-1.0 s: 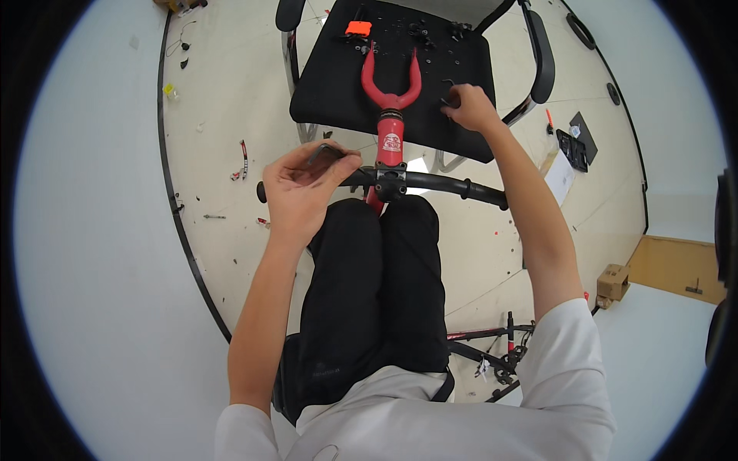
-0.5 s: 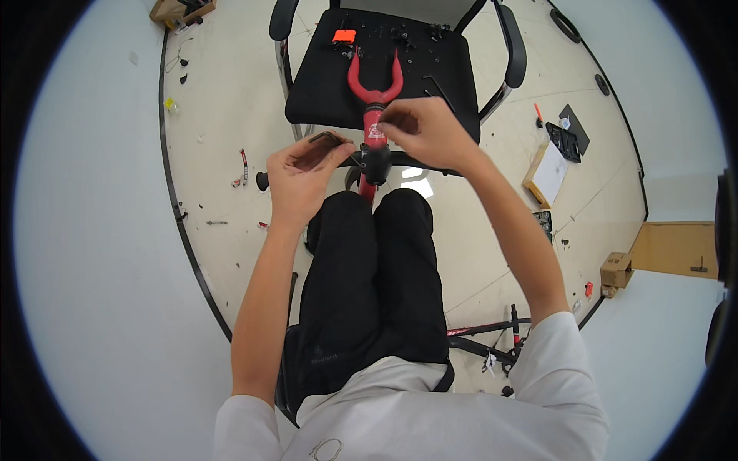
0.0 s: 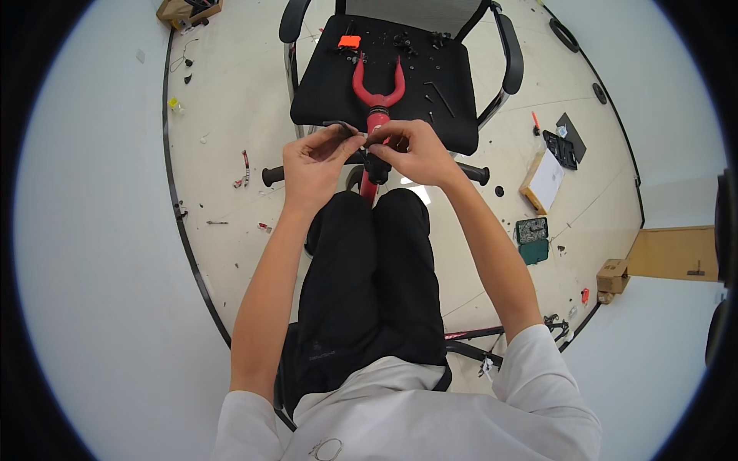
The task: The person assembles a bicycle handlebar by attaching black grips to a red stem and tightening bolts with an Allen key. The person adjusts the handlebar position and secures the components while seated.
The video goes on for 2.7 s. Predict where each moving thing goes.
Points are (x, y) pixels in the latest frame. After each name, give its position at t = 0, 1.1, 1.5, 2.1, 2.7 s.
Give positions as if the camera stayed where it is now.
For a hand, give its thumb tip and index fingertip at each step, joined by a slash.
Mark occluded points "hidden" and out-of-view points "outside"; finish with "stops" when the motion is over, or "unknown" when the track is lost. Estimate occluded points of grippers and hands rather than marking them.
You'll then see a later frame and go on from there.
left hand: (358, 139)/(357, 131) (364, 139)/(358, 130) (363, 132)/(367, 106) (369, 129)/(365, 112) (376, 138)/(362, 128)

